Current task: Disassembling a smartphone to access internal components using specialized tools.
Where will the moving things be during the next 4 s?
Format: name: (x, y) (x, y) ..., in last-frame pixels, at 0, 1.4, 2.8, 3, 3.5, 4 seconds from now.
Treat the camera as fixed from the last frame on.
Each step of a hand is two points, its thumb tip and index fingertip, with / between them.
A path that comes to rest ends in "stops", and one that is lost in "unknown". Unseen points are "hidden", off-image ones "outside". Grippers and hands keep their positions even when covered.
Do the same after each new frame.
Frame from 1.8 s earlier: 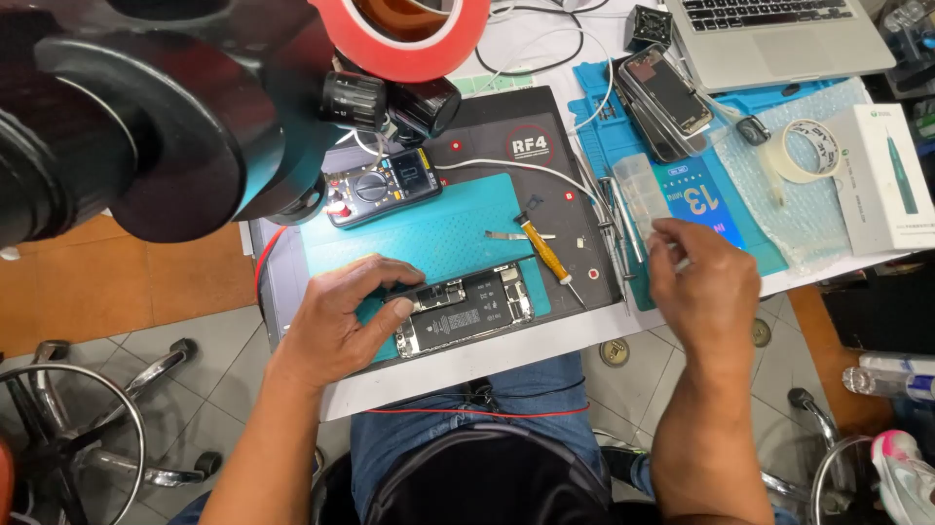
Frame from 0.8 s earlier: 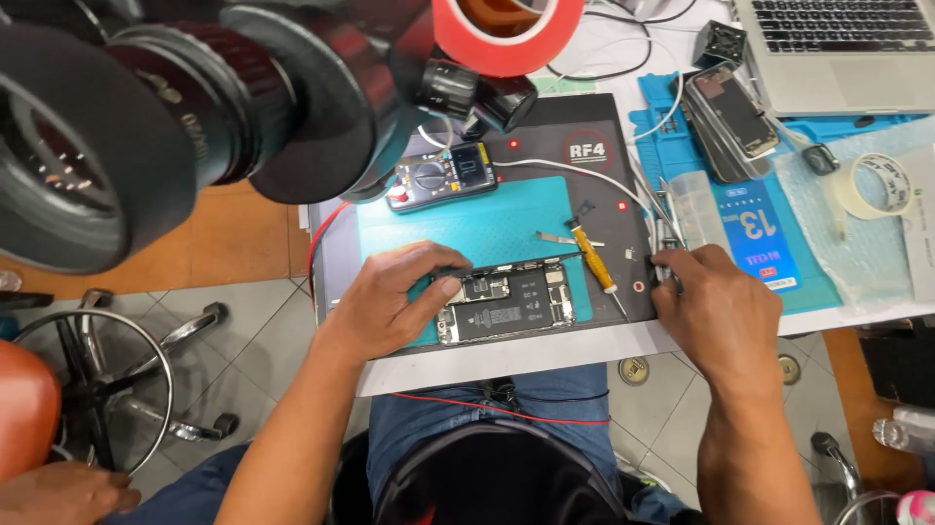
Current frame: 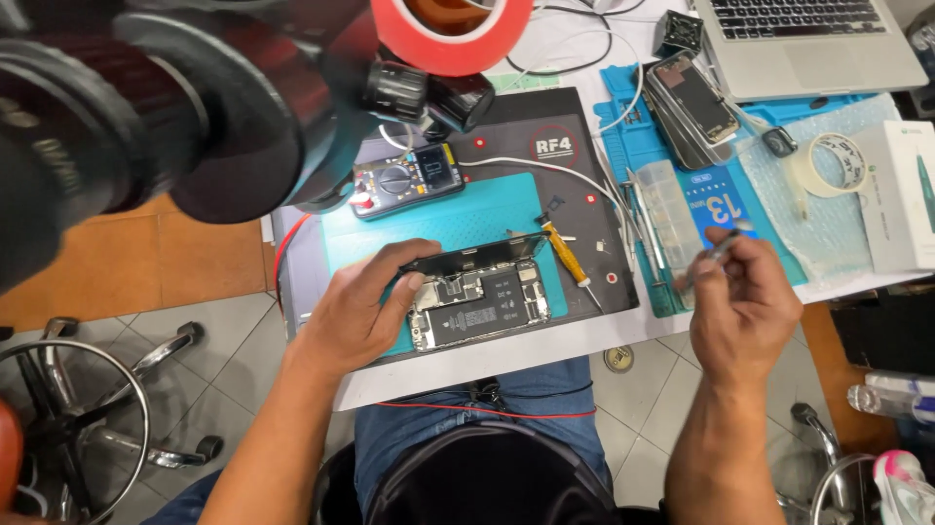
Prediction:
silver precision screwdriver: (716, 251) (659, 227) (511, 282) stops
left hand: (415, 280)/(432, 249) (420, 281)/(442, 281) (437, 290)/(439, 288) stops
right hand: (709, 257)/(713, 254) (649, 230)/(718, 206) (497, 289)/(556, 258) (496, 289)/(554, 258) (495, 292)/(554, 258) (496, 285)/(561, 250)

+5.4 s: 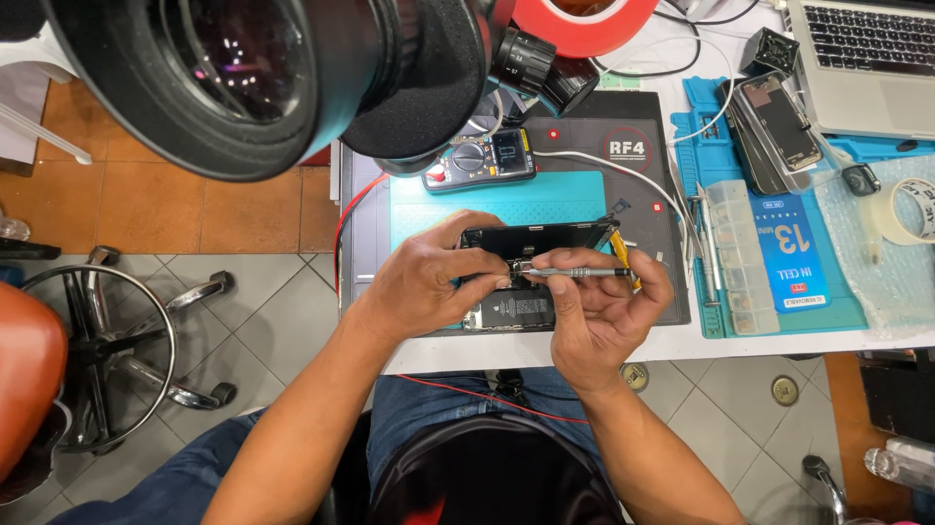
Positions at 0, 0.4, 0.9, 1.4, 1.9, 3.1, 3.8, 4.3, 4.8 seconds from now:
silver precision screwdriver: (579, 271) (576, 263) (560, 260) (545, 261) (545, 262) (541, 265) (570, 275) stops
right hand: (559, 278)/(634, 250) (571, 273)/(633, 235) (550, 270)/(587, 227) (539, 274)/(552, 230) (534, 269)/(554, 235) (525, 271)/(545, 240) (555, 282)/(624, 249) (551, 281)/(615, 250) (550, 281)/(614, 247)

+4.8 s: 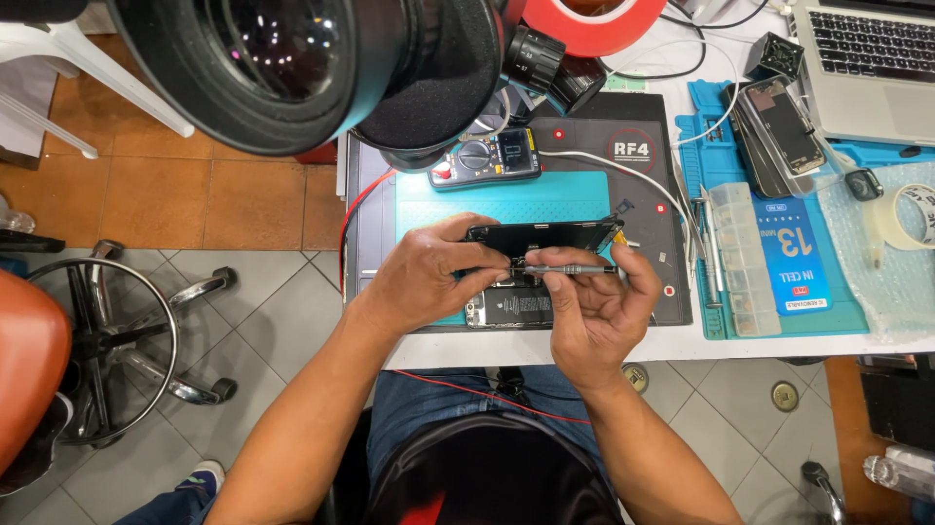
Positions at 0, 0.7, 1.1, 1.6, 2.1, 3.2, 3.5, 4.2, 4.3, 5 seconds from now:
silver precision screwdriver: (570, 268) (573, 270) (567, 275) (557, 275) (537, 270) (534, 270) (540, 273) (565, 276) stops
right hand: (554, 277)/(618, 245) (560, 277)/(623, 246) (548, 284)/(598, 243) (538, 285)/(572, 246) (525, 281)/(538, 250) (518, 276)/(536, 247) (529, 278)/(541, 241) (553, 285)/(615, 248) (552, 286)/(613, 249) (549, 285)/(606, 255)

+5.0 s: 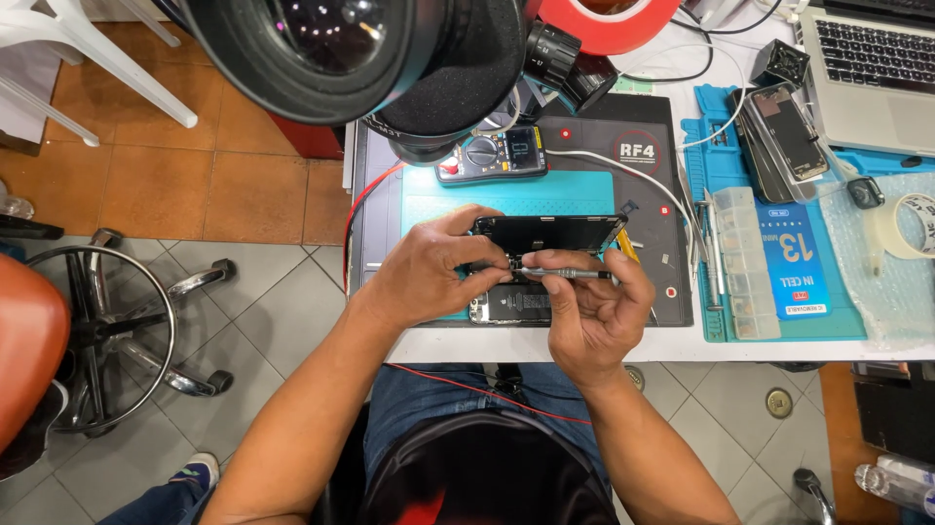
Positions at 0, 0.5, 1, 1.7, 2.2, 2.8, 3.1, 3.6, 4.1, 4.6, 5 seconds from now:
silver precision screwdriver: (567, 273) (568, 273) (565, 272) (557, 268) (540, 269) (521, 271) (522, 271) (570, 291) (619, 310) (685, 253) (749, 248)
yellow-handled screwdriver: (627, 246) (627, 246) (627, 246) (627, 246) (627, 246) (627, 246) (627, 246) (627, 246) (627, 246) (631, 254) (692, 238)
left hand: (503, 270)/(504, 267) (503, 270)/(504, 267) (502, 270)/(503, 267) (477, 254)/(498, 261) (480, 253)/(498, 260) (475, 242)/(499, 243) (480, 242)/(497, 239) (479, 242)/(498, 246) (481, 242)/(493, 250) (489, 249)/(493, 218) (485, 245)/(497, 224)
right hand: (553, 280)/(611, 251) (553, 280)/(609, 252) (553, 279)/(607, 252) (540, 276)/(576, 236) (524, 277)/(551, 240) (516, 278)/(524, 247) (512, 275)/(522, 242) (503, 275)/(507, 246) (596, 301)/(638, 274) (635, 270)/(653, 269) (698, 260)/(713, 263)

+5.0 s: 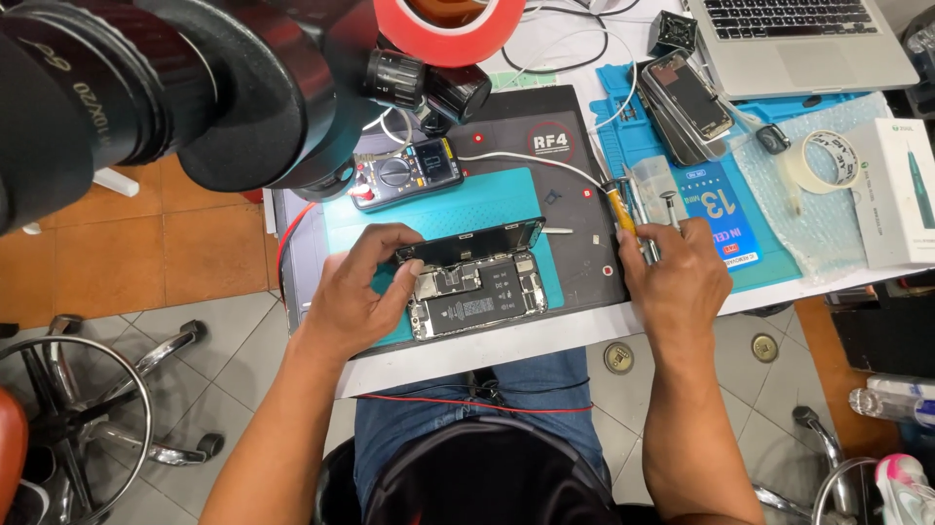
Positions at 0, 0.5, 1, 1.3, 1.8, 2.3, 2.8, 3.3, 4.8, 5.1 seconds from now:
silver precision screwdriver: (672, 213) (620, 212) (632, 198) (634, 210) (691, 212) (745, 215) (729, 223) (703, 224) (693, 211) hidden
clear plastic compartment box: (660, 201) (660, 201) (660, 201) (660, 201) (660, 201) (677, 216) (678, 202) (683, 194) (745, 129) (745, 129)
blue box marked 13: (717, 214) (717, 214) (717, 214) (717, 214) (717, 214) (717, 214) (727, 200) (737, 197) stops
left hand: (409, 262)/(416, 240) (411, 261)/(416, 242) (406, 257)/(414, 240) (410, 261)/(418, 253) (427, 307)/(423, 300) (431, 313)/(427, 298) (433, 316)/(429, 298) (427, 312)/(429, 297) (434, 282)/(438, 261) (433, 281)/(431, 258)
right hand: (628, 233)/(644, 233) (597, 241)/(602, 236) (602, 242)/(607, 243) (597, 254)/(598, 254) (612, 248)/(609, 246) (672, 261)/(702, 230) (672, 251)/(690, 246) (678, 249)/(680, 248) (670, 225)/(667, 227) (630, 237)/(648, 224)

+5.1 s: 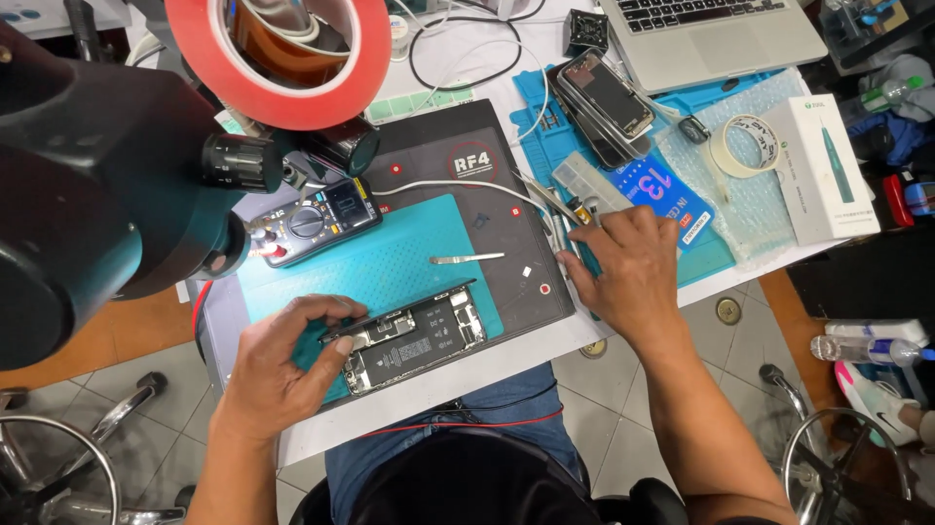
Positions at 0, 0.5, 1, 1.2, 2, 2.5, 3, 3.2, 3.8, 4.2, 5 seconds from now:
black smartphone with hinged-open screen: (413, 340) (412, 340) (412, 340) (412, 341) (415, 340) (408, 335) (408, 337) (405, 339) (405, 344) (388, 297) (397, 324)
silver precision screwdriver: hidden hidden hidden hidden (624, 222) (579, 248) (535, 288) (562, 281) (672, 206) (629, 268) (660, 267)
yellow-handled screwdriver: (583, 216) (583, 216) (594, 231) stops
clear plastic compartment box: (592, 190) (592, 190) (592, 190) (592, 190) (592, 190) (592, 190) (592, 190) (592, 190) (597, 213) (606, 216) (606, 216)
left hand: (350, 340)/(346, 314) (349, 339)/(346, 315) (350, 340)/(347, 315) (351, 342)/(350, 317) (355, 342)/(352, 317) (356, 361)/(358, 338) (380, 369)/(376, 342) (388, 378)/(376, 346) (395, 399)/(375, 351) (350, 320)/(356, 318) (372, 362)/(364, 328)
right hand: (561, 252)/(575, 238) (589, 235)/(562, 230) (553, 244)/(553, 225) (577, 235)/(578, 223) (613, 253)/(596, 230) (587, 262)/(556, 254) (500, 338)/(503, 303) (523, 323)/(533, 292) (618, 232)/(639, 217) (585, 285)/(595, 275) (641, 279)/(645, 244)

